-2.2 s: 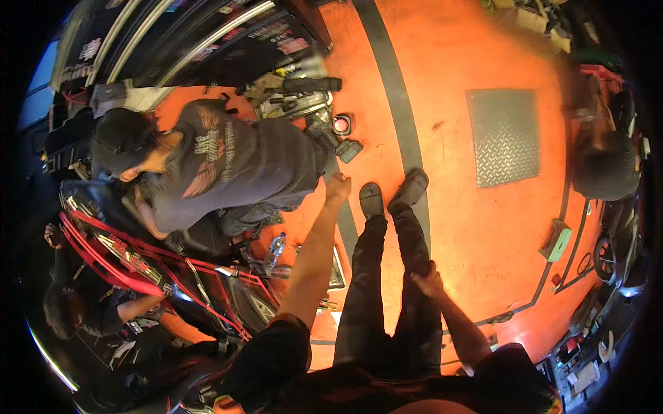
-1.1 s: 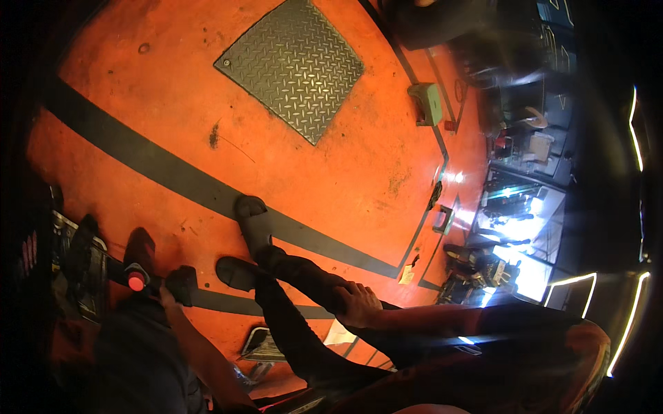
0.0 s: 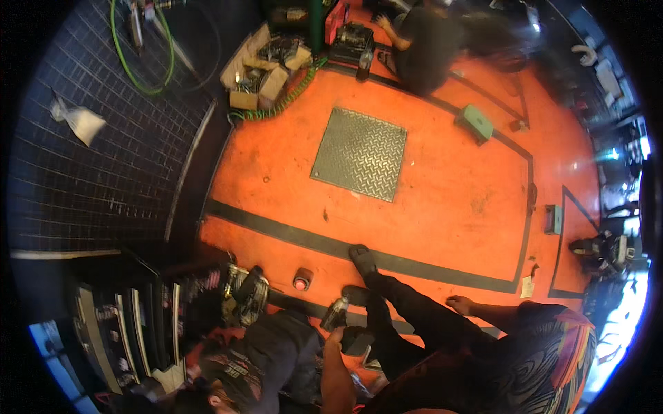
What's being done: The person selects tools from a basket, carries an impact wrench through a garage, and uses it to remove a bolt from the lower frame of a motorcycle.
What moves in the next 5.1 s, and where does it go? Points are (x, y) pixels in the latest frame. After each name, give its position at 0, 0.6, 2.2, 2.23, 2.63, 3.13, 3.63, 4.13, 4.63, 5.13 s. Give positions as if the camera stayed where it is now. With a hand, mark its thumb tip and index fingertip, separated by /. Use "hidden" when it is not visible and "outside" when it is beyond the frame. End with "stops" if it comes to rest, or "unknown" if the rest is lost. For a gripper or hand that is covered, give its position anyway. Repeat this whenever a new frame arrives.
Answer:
cordless impact wrench: (338, 319) hidden (557, 223) (557, 233) (560, 263) (569, 272) (588, 308) (584, 338) (591, 344) (602, 321)
left hand: (334, 333)/(337, 336) (353, 268)/(345, 269) (550, 230)/(544, 229) (551, 233)/(546, 233) (556, 261)/(551, 259) (564, 277)/(561, 275) (583, 307)/(582, 302) (583, 332)/(583, 331) (591, 304)/(589, 302) (593, 290)/(591, 289)
right hand: (441, 304)/(442, 298) (465, 340)/(456, 339) (545, 343)/(542, 343) (540, 345)/(536, 345) (553, 345)/(550, 349) (557, 339)/(552, 341) (590, 317)/(584, 316) (580, 333)/(579, 328) (589, 345)/(588, 345) (599, 321)/(597, 322)

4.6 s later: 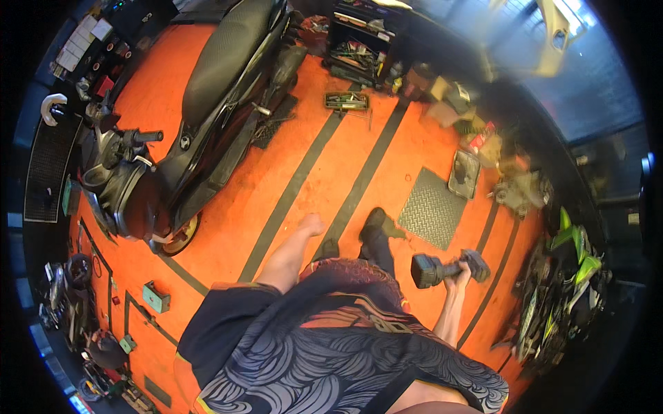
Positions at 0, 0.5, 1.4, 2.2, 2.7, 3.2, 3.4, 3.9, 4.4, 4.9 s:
cordless impact wrench: (456, 269) (450, 147) (300, 127) (297, 131) (314, 132) stops
long socket with adapter: hidden hidden (334, 121) (334, 121) (320, 113) (305, 111) (300, 112) stops
bunch of hand tools with green-handled screwdriver: hidden hidden (330, 104) (330, 104) (330, 104) (330, 104) (330, 104) (330, 104) (330, 104) (337, 89)
left hand: (326, 226)/(321, 224) (294, 198)/(292, 202) (284, 118)/(291, 118) (283, 127)/(291, 124) (309, 128)/(316, 131) (308, 122)/(316, 127) stops
right hand: (461, 261)/(458, 258) (448, 140)/(445, 147) (297, 121)/(292, 127) (335, 127)/(340, 119) (319, 109)/(316, 113) (305, 107)/(304, 112) (301, 109)/(303, 114) (319, 110)/(318, 104) (339, 108)/(336, 95) (342, 96)/(343, 90)

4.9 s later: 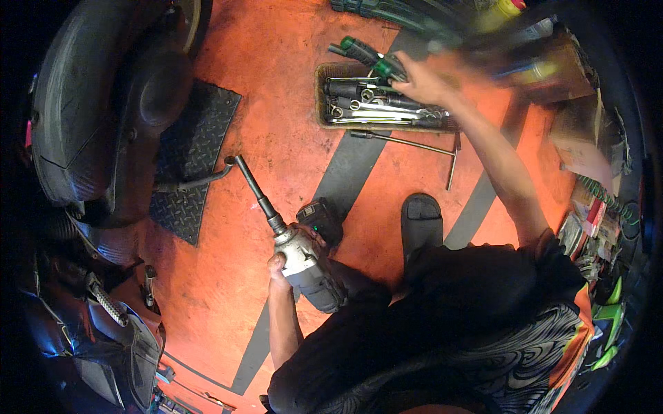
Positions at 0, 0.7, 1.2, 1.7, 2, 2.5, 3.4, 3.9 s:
long socket with adapter: (260, 195) (256, 204) (255, 202) (257, 200) (257, 199) (259, 198) (265, 197) (273, 186)
bunch of hand tools with green-handled screwdriver: (379, 64) (400, 50) (391, 80) (381, 106) (379, 128) stops
left hand: (278, 259)/(310, 236) (274, 272)/(309, 235) (273, 271)/(306, 233) (275, 269)/(305, 229) (274, 264)/(309, 228) (274, 265)/(310, 225) (280, 264)/(316, 227) (286, 251)/(315, 222)
right hand: (394, 83)/(395, 63) (402, 75)/(405, 54) (403, 94)/(402, 69) (402, 119)/(394, 90) (391, 93)/(393, 96) (381, 103)/(376, 94) (384, 103)/(380, 104) (387, 95)/(385, 90)

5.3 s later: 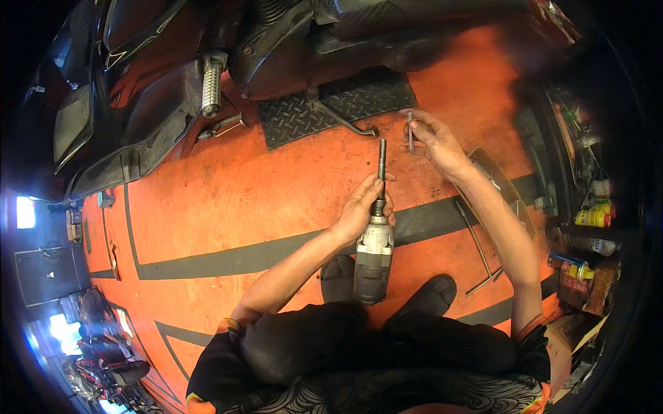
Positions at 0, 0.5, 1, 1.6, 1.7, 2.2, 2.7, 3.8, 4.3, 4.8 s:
cordless impact wrench: (374, 259) (372, 263) (372, 267) (366, 254) (369, 256) (384, 246) (333, 220) (322, 221) (317, 236) (299, 232)
long socket with adapter: (381, 177) (380, 180) (381, 188) (339, 177) (345, 176) (358, 172) (289, 114) (288, 113) (290, 132) (279, 137)
thin screwdriver bit: (410, 132) (389, 138) (359, 137) (324, 137) (330, 134) (336, 125) (260, 65) (261, 60) (258, 62) (253, 59)
left hand: (379, 179)/(395, 180) (378, 183)/(394, 183) (378, 189)/(396, 189) (340, 181)/(353, 184) (346, 182)/(359, 185) (321, 133)/(337, 131) (259, 75)/(281, 74) (255, 69)/(277, 72) (252, 67)/(256, 67) (252, 67)/(256, 66)
right hand: (410, 123)/(401, 114) (394, 134)/(386, 135) (371, 135)/(364, 135) (401, 253)/(389, 211) (397, 280)/(387, 235) (379, 260)/(379, 249) (357, 176)/(318, 179) (362, 188)/(323, 188) (355, 212)/(336, 201) (326, 231)/(322, 212)

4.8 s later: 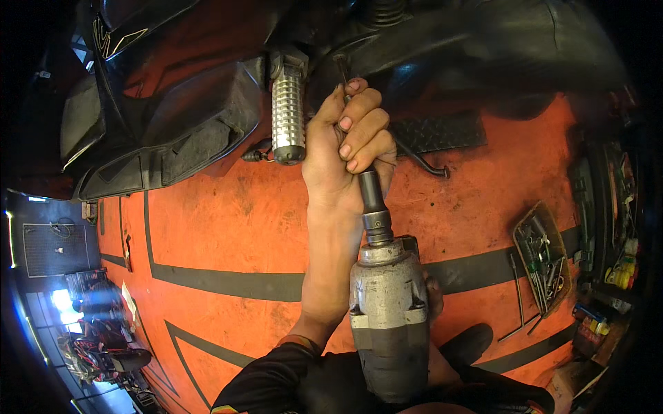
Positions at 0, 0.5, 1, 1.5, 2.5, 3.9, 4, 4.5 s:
cordless impact wrench: (390, 319) (389, 317) (394, 308) (422, 299) (414, 289) (373, 282) stops
long socket with adapter: (371, 191) (371, 190) (364, 158) (380, 169) (363, 199) (338, 184) stops
thin screwdriver bit: (343, 72) (344, 79) (340, 80) (346, 86) (335, 154) (315, 128) stops
left hand: (340, 83)/(352, 86) (339, 89)/(353, 92) (338, 92)/(348, 87) (344, 79)/(338, 73) (322, 148)/(332, 143) (312, 138)/(325, 142) stops
right hand: (401, 298)/(400, 278) (412, 273)/(395, 267) (390, 282)/(412, 251) (407, 273)/(421, 244) (397, 282)/(427, 254) (374, 270)/(376, 248) (374, 273)/(377, 250) (382, 257)/(368, 250)

